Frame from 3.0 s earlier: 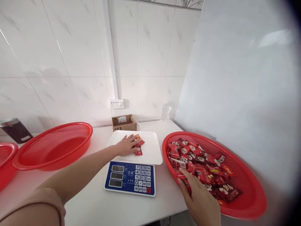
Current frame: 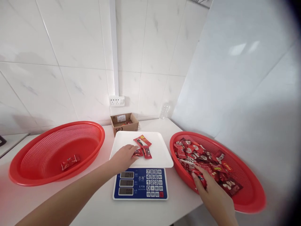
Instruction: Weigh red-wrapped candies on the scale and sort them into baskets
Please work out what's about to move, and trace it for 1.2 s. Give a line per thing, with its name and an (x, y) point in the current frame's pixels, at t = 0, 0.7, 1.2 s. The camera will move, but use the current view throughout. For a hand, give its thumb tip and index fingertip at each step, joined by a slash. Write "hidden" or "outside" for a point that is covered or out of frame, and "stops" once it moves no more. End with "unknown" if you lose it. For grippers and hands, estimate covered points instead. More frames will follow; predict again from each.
small red candy: (138, 152) (77, 154) (58, 171)
left hand: (137, 156)/(138, 148) (79, 147)/(83, 145) (140, 157)/(153, 154)

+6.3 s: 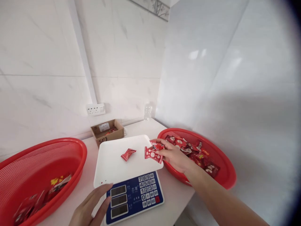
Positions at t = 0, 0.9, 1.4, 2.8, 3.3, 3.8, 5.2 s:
red polka-dot candy: (153, 154) (125, 162) (123, 164) stops
left hand: (109, 199)/(111, 185) (129, 184)/(128, 168) (130, 176)/(129, 167) unknown
right hand: (157, 152)/(151, 141) (141, 176)/(137, 161) (142, 167)/(137, 160) (192, 155)/(192, 152) (182, 153)/(183, 149) (186, 158)/(186, 154) (141, 158)/(138, 149)

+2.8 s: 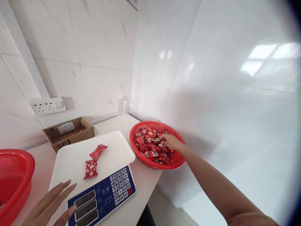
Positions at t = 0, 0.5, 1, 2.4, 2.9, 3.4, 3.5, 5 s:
right hand: (160, 144)/(160, 141) (152, 143)/(153, 140) (156, 147)/(156, 144) (112, 157)/(109, 148) (108, 168)/(105, 157) (122, 160)/(119, 152) (134, 159)/(132, 150) (154, 159)/(148, 151)

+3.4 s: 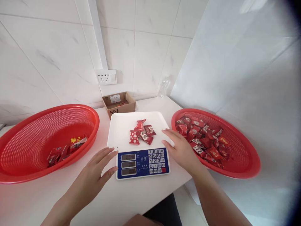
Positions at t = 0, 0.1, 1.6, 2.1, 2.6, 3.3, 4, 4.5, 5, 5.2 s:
right hand: (164, 140)/(161, 131) (178, 143)/(175, 134) (198, 151)/(191, 141) (207, 133)/(204, 132) (198, 150)/(197, 150) (159, 123)/(157, 118) (198, 150)/(198, 150) (192, 155)/(193, 153) stops

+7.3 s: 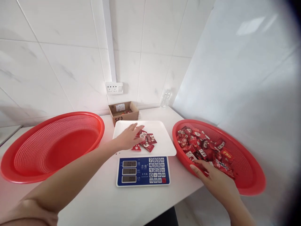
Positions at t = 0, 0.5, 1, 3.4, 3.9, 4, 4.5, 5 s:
red pinched-wrapper candy: (141, 129) (140, 127) (75, 142) hidden hidden hidden hidden hidden
small orange-red candy: hidden hidden hidden hidden hidden hidden (170, 141) (142, 148)
red and white candy packet: hidden hidden hidden hidden hidden hidden (164, 131) (151, 130)
left hand: (142, 138)/(141, 126) (142, 130)/(142, 126) (112, 142)/(113, 130) unknown

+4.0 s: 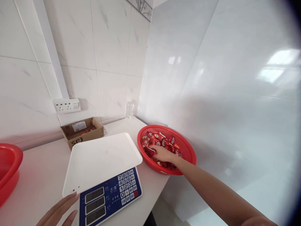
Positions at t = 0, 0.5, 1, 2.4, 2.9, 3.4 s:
small orange-red candy: hidden (135, 151) (109, 170) stops
red and white candy packet: hidden (129, 143) (116, 146) (118, 155) stops
bright red flat candy packet: hidden hidden hidden (154, 146) (154, 141) (135, 144)
right hand: (153, 157)/(148, 150) (133, 142)/(130, 139) (116, 149)/(115, 141) (159, 144)/(159, 148) (159, 138)/(159, 141) (142, 139)/(141, 142)

